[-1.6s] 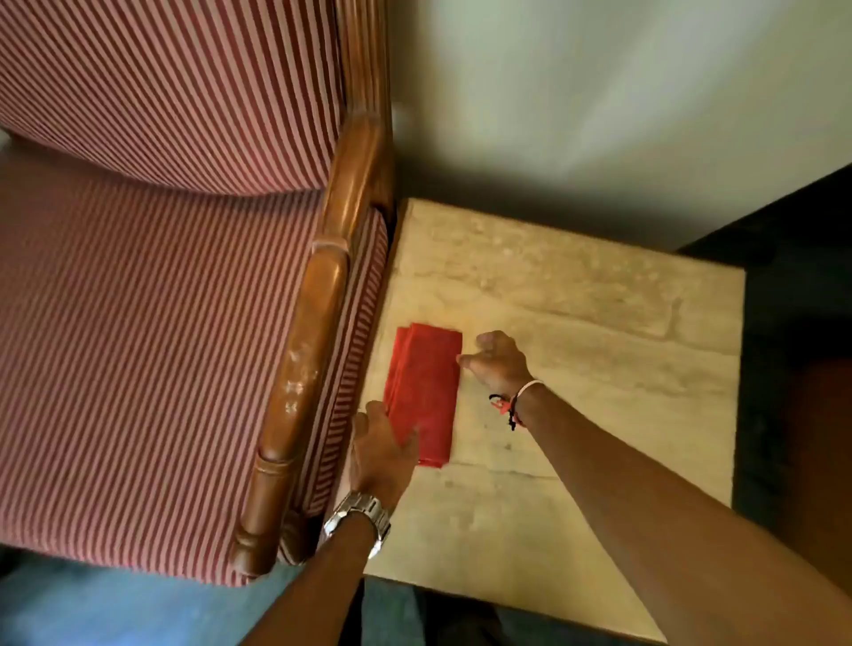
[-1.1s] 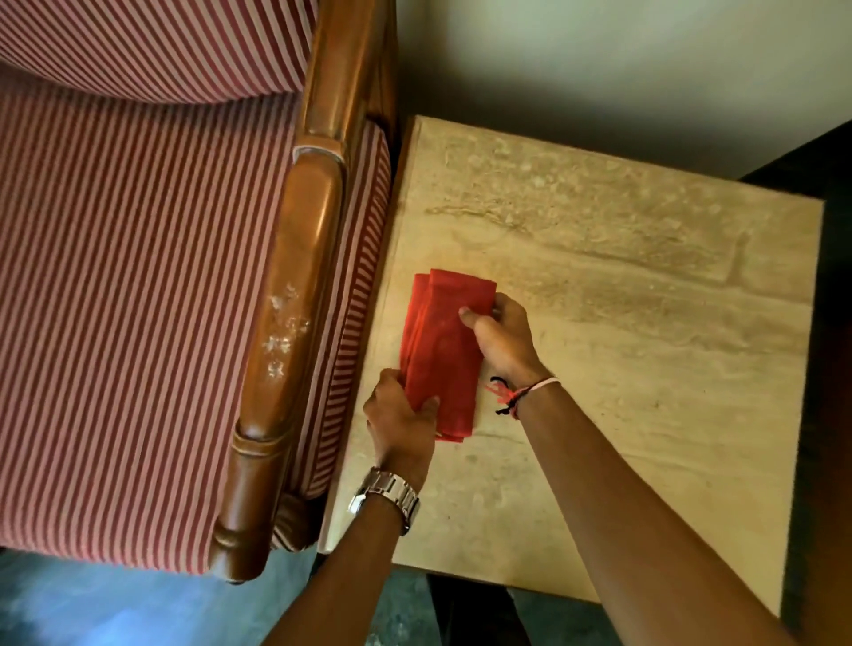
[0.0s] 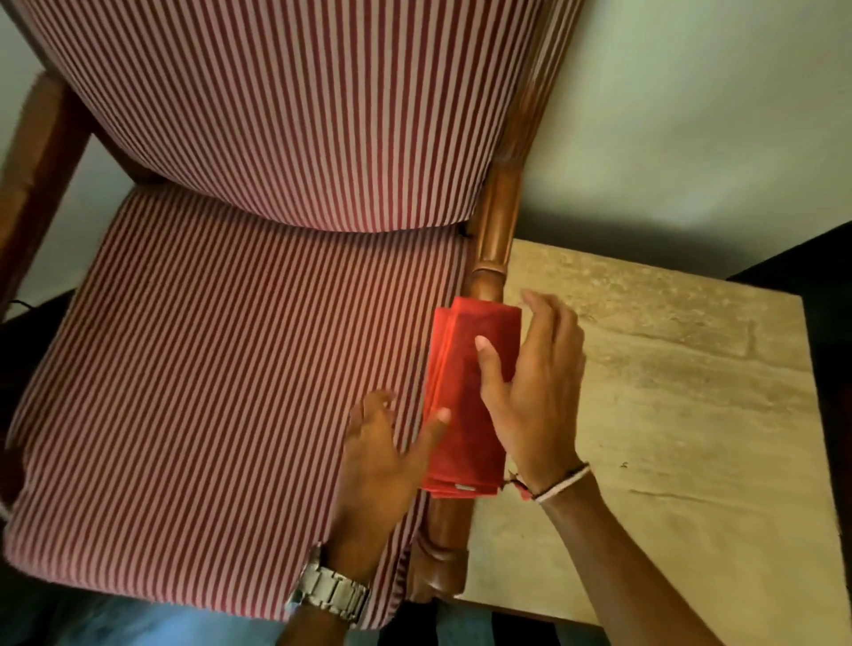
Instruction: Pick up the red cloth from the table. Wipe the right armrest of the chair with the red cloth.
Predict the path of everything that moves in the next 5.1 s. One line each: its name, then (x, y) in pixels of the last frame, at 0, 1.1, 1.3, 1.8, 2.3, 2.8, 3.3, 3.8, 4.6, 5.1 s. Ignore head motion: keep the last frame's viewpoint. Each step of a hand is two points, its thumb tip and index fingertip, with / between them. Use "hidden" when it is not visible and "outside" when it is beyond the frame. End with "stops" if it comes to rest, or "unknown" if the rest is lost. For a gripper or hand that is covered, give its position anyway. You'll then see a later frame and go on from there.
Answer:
folded red cloth: (470, 397) (464, 355) (461, 367) (467, 338) (474, 298) (475, 298) (475, 309) (476, 308) (462, 396) (468, 395)
left hand: (446, 411)/(395, 383) (373, 390)/(362, 349) (373, 388)/(361, 346) (372, 389)/(360, 347) (372, 390)/(361, 349) (373, 389)/(360, 348) (373, 390)/(360, 349) (373, 391)/(360, 350) (380, 382)/(367, 354) (449, 387)/(442, 407)
right hand: (485, 336)/(524, 295) (435, 338)/(475, 283) (429, 343)/(466, 290) (450, 304)/(475, 261) (462, 267)/(489, 224) (461, 285)/(477, 223) (457, 287)/(483, 238) (457, 291)/(483, 239) (462, 359)/(490, 317) (502, 334)/(511, 326)

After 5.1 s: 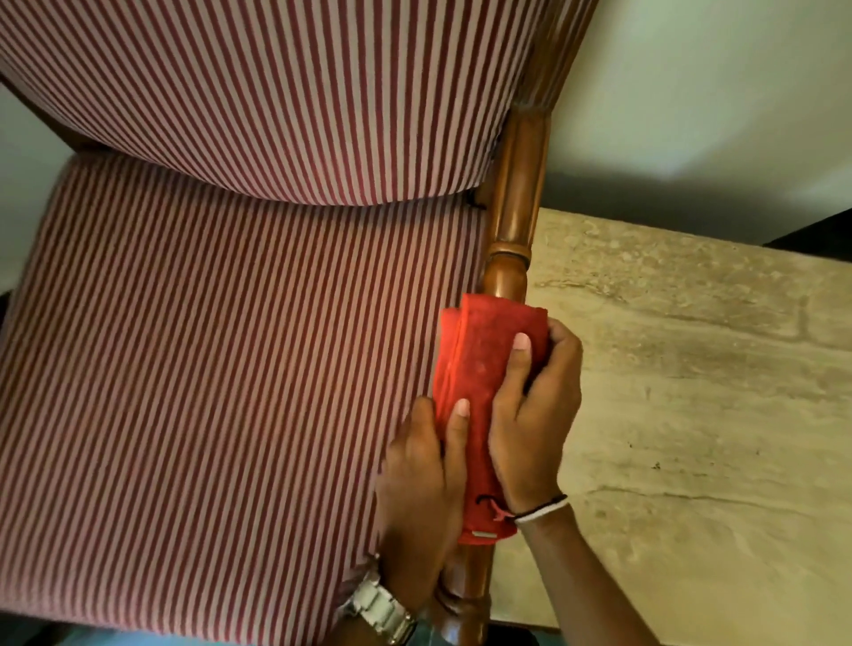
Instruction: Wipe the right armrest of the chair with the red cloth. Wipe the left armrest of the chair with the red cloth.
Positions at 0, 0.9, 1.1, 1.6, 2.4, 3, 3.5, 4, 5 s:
folded red cloth: (487, 417) outside outside outside outside outside outside outside outside
left hand: (462, 407)/(454, 424) outside outside outside outside outside outside outside outside
right hand: (528, 338)/(537, 324) outside outside (95, 361)/(117, 308) (102, 360)/(128, 309) (110, 360)/(130, 307) stops

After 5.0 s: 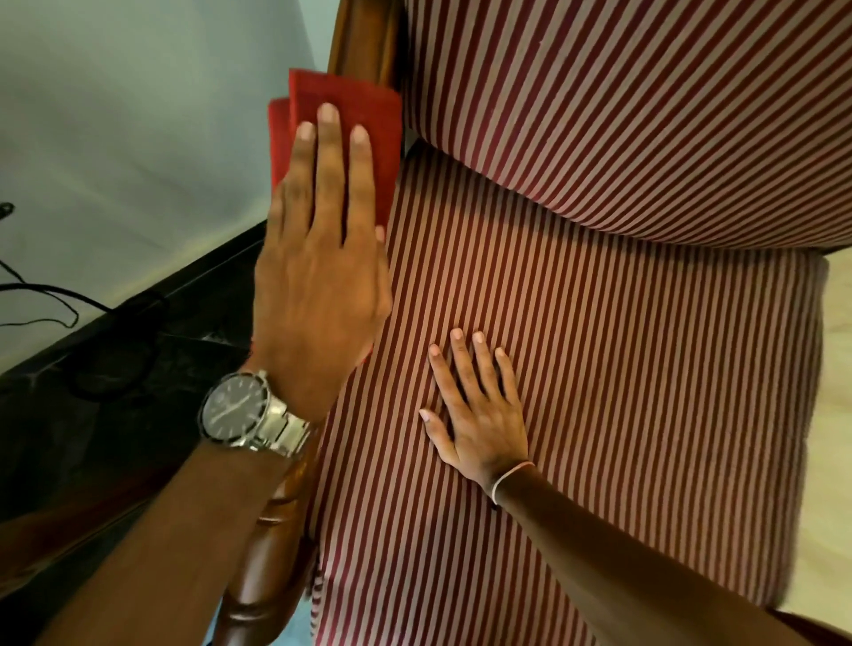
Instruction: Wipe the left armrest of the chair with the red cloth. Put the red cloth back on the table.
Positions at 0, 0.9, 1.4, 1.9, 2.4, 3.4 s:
folded red cloth: (330, 220) (305, 354) (306, 360) (671, 422) outside outside
left hand: (372, 223)/(337, 136) (361, 363)/(329, 273) (304, 409)/(252, 369) (703, 497)/(649, 424) outside outside
right hand: (425, 402)/(441, 347) (425, 407)/(440, 349) (308, 327)/(349, 267) (682, 347)/(667, 308) outside outside

